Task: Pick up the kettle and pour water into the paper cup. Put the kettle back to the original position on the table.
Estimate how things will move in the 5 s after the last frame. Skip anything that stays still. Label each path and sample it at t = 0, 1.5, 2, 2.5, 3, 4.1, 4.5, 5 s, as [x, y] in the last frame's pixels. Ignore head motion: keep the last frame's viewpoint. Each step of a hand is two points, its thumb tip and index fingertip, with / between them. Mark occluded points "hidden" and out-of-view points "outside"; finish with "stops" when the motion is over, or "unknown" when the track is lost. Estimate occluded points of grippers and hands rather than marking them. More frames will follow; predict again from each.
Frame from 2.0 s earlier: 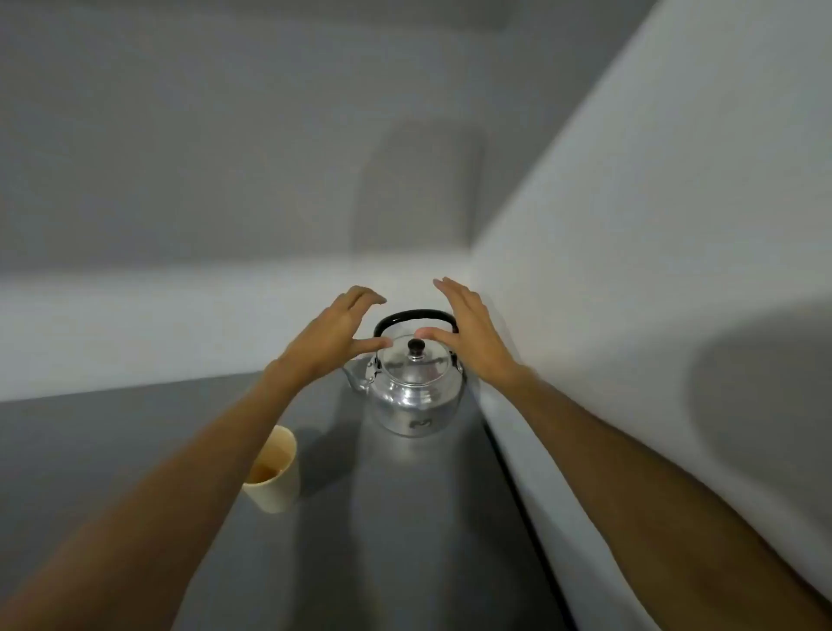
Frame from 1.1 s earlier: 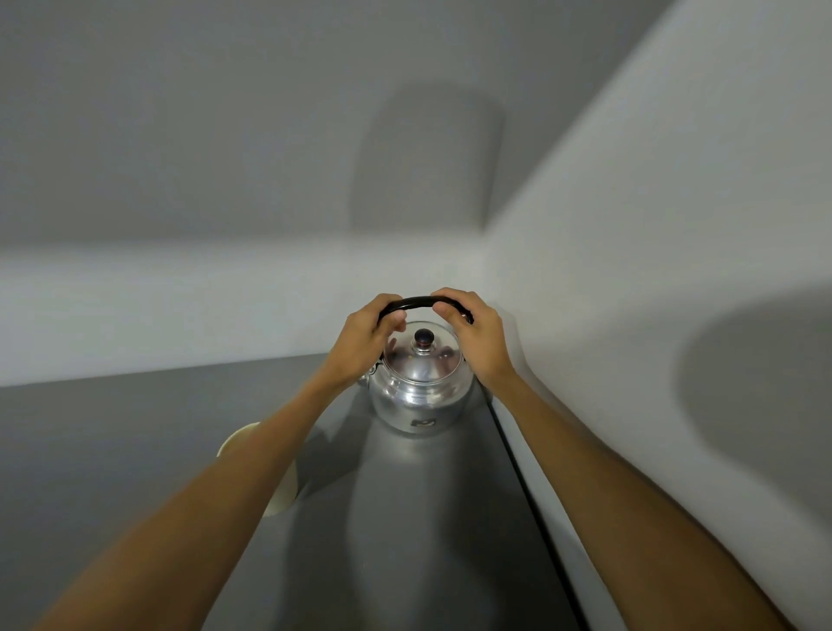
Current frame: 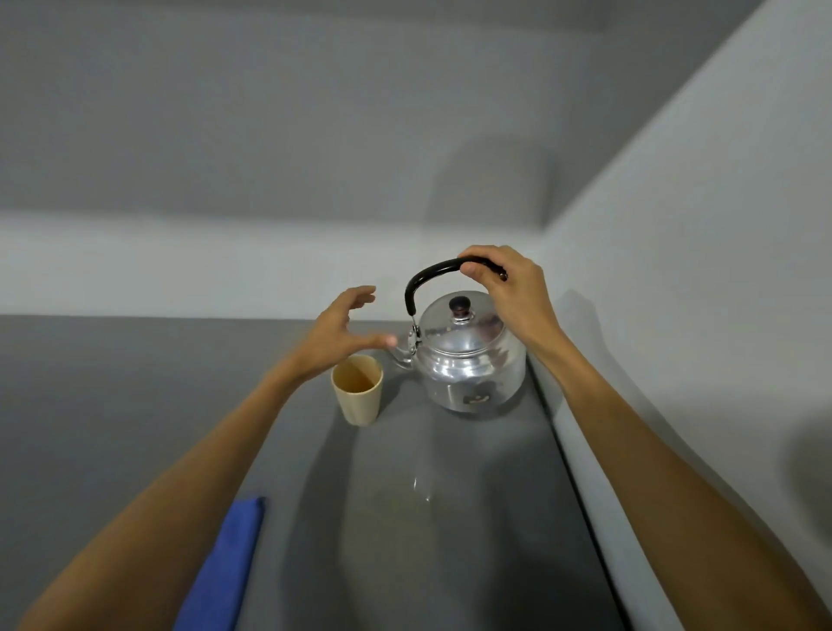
left hand: [398, 337]/[376, 290] [376, 407]/[360, 360] [375, 406]/[361, 360] [375, 408]/[361, 361] [375, 409]/[362, 362] [378, 356]/[345, 309] [465, 282]/[454, 256] [465, 296]/[469, 301]
right hand: [465, 267]/[458, 258] [439, 284]/[432, 280] [442, 282]/[435, 276] [442, 279]/[434, 275] [443, 278]/[434, 274] [480, 259]/[470, 253] [490, 290]/[483, 285] [490, 302]/[483, 299]

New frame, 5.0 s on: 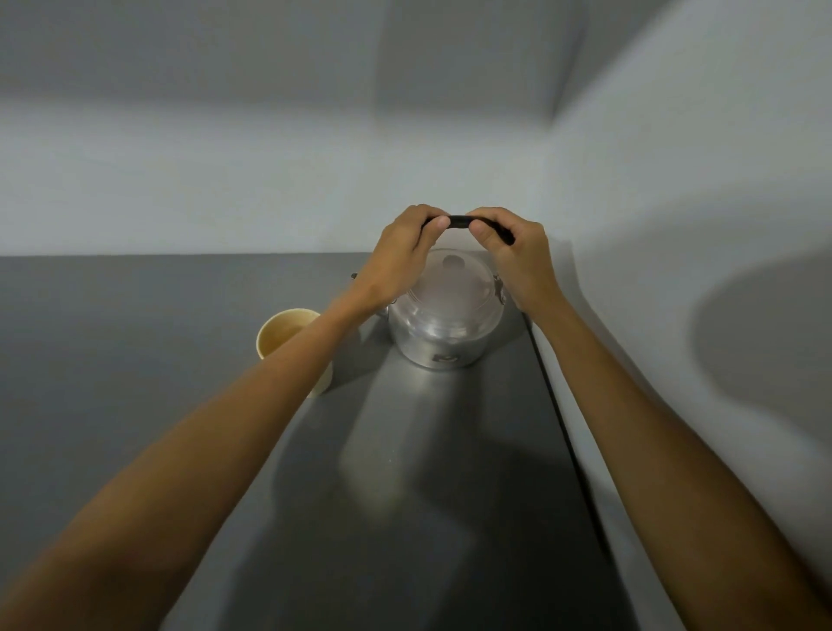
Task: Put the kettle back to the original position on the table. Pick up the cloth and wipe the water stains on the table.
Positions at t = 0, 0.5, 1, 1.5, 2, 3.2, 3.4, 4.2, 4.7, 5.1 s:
silver kettle with black handle: [446, 310] [442, 269] stops
folded blue cloth: outside outside outside outside outside outside [178, 589] [267, 598] outside [395, 557]
left hand: [441, 217]/[446, 225] [436, 179]/[437, 193] [440, 183]/[438, 180] [413, 210]/[405, 206] [211, 493]/[220, 489] outside outside/[207, 618] [273, 629]/outside [223, 541]/[215, 528] [236, 553]/[235, 500]
right hand: [475, 226]/[466, 222] [468, 188]/[461, 183] [462, 188]/[462, 179] [442, 211]/[449, 183] [253, 470]/[244, 484] [147, 519]/[149, 528] [217, 482]/[219, 483] [300, 509]/[285, 462] outside/[266, 567] [364, 523]/[357, 475]

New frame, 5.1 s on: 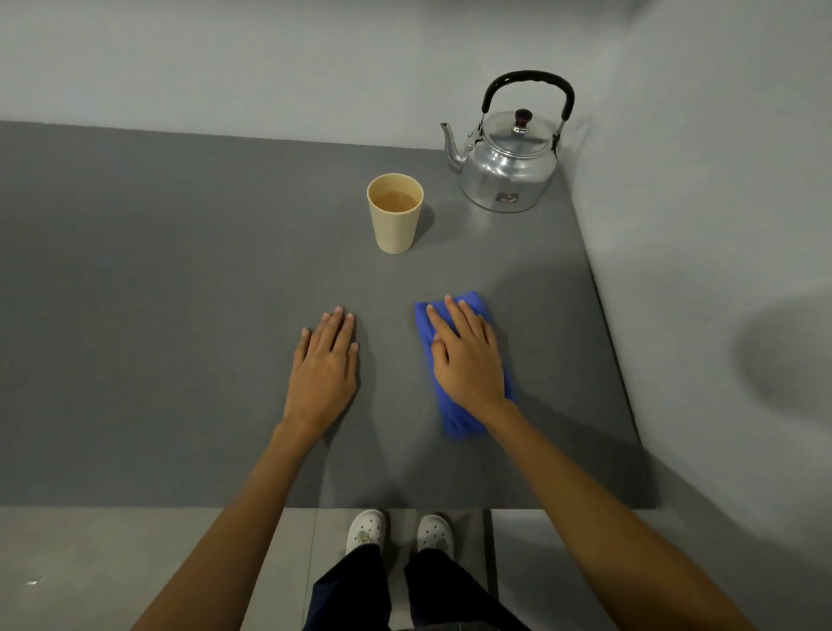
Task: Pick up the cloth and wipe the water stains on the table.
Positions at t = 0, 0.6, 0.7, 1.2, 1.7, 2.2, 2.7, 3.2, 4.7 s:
folded blue cloth: [463, 363] [454, 423] [488, 422] [495, 334] [548, 404] [521, 295] [413, 403] [476, 360] [272, 362]
left hand: [352, 343]/[348, 313] [352, 349]/[345, 318] [352, 348]/[345, 317] [353, 349]/[345, 318] [353, 348]/[346, 318] [352, 349]/[345, 317] [341, 347]/[341, 321] [338, 345]/[342, 325] [305, 390]/[262, 348]
right hand: [440, 340]/[435, 311] [428, 397]/[418, 362] [461, 390]/[455, 356] [474, 312]/[472, 283] [523, 376]/[525, 339] [502, 274]/[510, 246] [373, 386]/[367, 349] [445, 338]/[449, 304] [278, 315]/[252, 300]

